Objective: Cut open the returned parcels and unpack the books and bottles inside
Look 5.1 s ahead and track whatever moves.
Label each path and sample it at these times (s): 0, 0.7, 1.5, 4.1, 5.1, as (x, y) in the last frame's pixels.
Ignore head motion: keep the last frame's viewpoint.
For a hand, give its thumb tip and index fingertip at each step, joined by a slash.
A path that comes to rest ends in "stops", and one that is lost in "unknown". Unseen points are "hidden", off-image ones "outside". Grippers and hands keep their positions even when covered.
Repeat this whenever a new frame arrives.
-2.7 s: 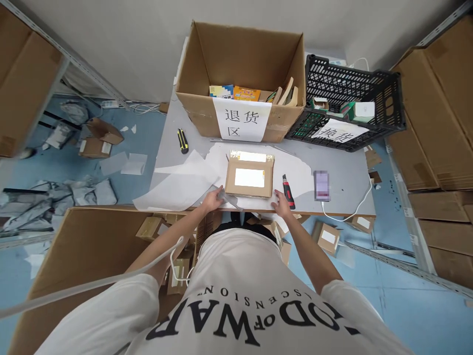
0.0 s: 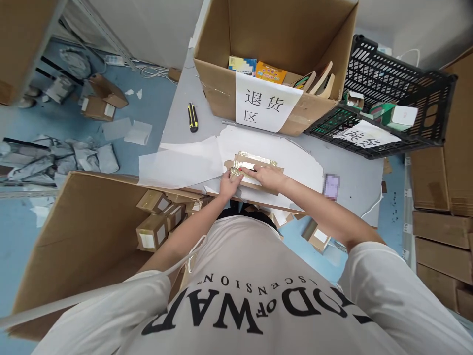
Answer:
red and black utility knife: (250, 170) (300, 187) (300, 181) (300, 187) (300, 187)
empty white foam sleeve: (180, 166) (180, 166) (180, 166) (295, 225) (271, 201)
left hand: (242, 176)/(235, 172) (242, 175)/(235, 174) (243, 176)/(235, 172) (309, 222)/(308, 218) (106, 279)/(96, 259)
right hand: (259, 176)/(241, 169) (313, 194)/(290, 183) (296, 188)/(303, 180) (319, 267)/(315, 255) (192, 197)/(190, 173)

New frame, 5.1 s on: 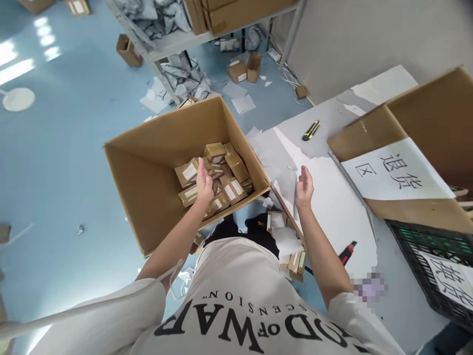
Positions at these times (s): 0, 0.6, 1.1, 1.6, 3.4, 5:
oblong cardboard parcel with white labels: (189, 173) (189, 173) (189, 173) (190, 171) (334, 224) (335, 219)
left hand: (209, 177)/(202, 158) (156, 181)/(155, 178) (171, 176)/(177, 174) (173, 179)/(184, 176) (317, 206)/(316, 196) (318, 203)/(309, 203)
right hand: (300, 183)/(304, 167) (215, 164)/(219, 155) (201, 163)/(205, 158) (198, 164)/(201, 163) (359, 254)/(342, 233) unknown

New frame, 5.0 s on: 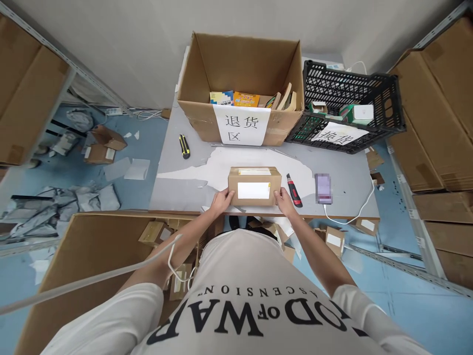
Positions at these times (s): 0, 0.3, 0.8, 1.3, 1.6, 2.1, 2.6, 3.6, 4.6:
left hand: (234, 192)/(233, 196) (234, 188)/(231, 199) (229, 200)/(229, 194) (233, 203)/(233, 196) (230, 188)/(231, 191) (231, 202)/(231, 190) (231, 197)/(231, 190) (228, 211)/(232, 199) (230, 187)/(232, 192)

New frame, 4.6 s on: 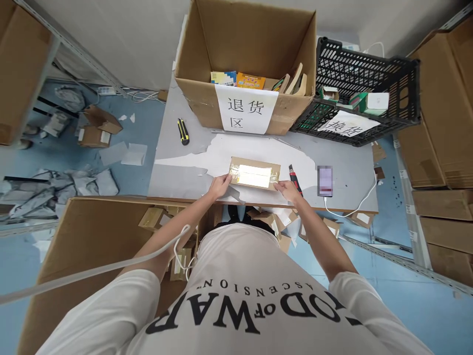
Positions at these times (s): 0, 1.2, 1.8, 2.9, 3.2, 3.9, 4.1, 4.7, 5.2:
red and black utility knife: (294, 180) (240, 171) (252, 173) (293, 189) (289, 190) (289, 201) (292, 204) (282, 191) (277, 150)
left hand: (231, 176)/(232, 181) (241, 191)/(250, 184) (241, 190)/(250, 183) (248, 187)/(252, 165) (250, 189)/(252, 160) (251, 187)/(251, 159) (251, 187)/(252, 159) (235, 159)/(235, 158) (236, 187)/(235, 185)
right hand: (272, 184)/(278, 193) (250, 177)/(237, 169) (262, 177)/(247, 171) (292, 193)/(295, 182) (289, 195)/(292, 184) (289, 207)/(287, 195) (294, 211)/(291, 199) (283, 190)/(282, 190) (275, 145)/(277, 148)

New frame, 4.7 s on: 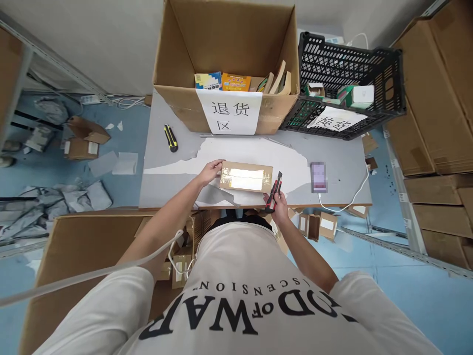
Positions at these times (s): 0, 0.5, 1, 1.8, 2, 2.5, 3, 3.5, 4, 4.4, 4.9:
red and black utility knife: (274, 192) (266, 152) (263, 151) (264, 196) (272, 188) (266, 160) (271, 183) (271, 185) (274, 187) (284, 198) (283, 180)
oblong cardboard parcel with white labels: (246, 177) (244, 171) (243, 171) (243, 171) (244, 169) (236, 173) stops
left hand: (224, 163)/(226, 162) (227, 192)/(227, 190) (232, 198)/(231, 194) (237, 151)/(237, 147) (228, 153)/(227, 149) (217, 180)/(212, 178) (232, 184)/(229, 162) (239, 188)/(229, 162) (239, 189)/(228, 164) (238, 188)/(228, 164) (234, 193)/(235, 179)
right hand: (275, 192)/(276, 191) (264, 146)/(267, 149) (262, 150)/(265, 150) (264, 195)/(263, 193) (273, 185)/(272, 184) (265, 158)/(265, 158) (270, 187)/(274, 174) (270, 188)/(272, 175) (276, 194)/(272, 180) (284, 200)/(283, 187) (283, 190)/(284, 180)

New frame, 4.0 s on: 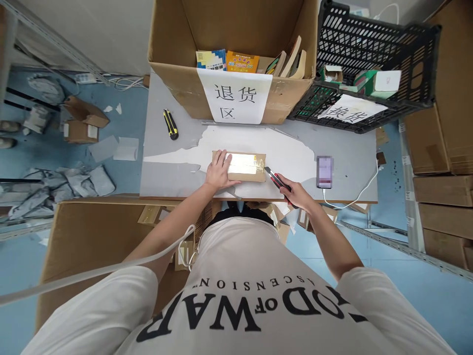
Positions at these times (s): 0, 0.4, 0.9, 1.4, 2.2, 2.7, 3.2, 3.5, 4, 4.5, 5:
red and black utility knife: (279, 182) (289, 194) (288, 174) (284, 182) stops
book in translucent foam sleeve: hidden hidden hidden hidden hidden (234, 168) (234, 168) (234, 168) (234, 168) (229, 169) (211, 159)
left hand: (242, 182)/(231, 156) (241, 181)/(231, 155) (237, 186)/(238, 172) (238, 194)/(237, 175) (220, 181)/(218, 152) (214, 179)/(219, 156) (237, 178)/(228, 174) (229, 189)/(213, 157) (230, 189)/(222, 164) (230, 187)/(224, 179) (213, 162)/(207, 151)
right hand: (281, 190)/(277, 174) (288, 196)/(288, 182) (287, 185)/(289, 174) (244, 166)/(239, 154) (244, 176)/(241, 163) (242, 196)/(238, 180) (243, 174)/(248, 172) (252, 183)/(266, 159) (257, 166)/(251, 155) (254, 164)/(248, 158) (266, 138)/(254, 130)

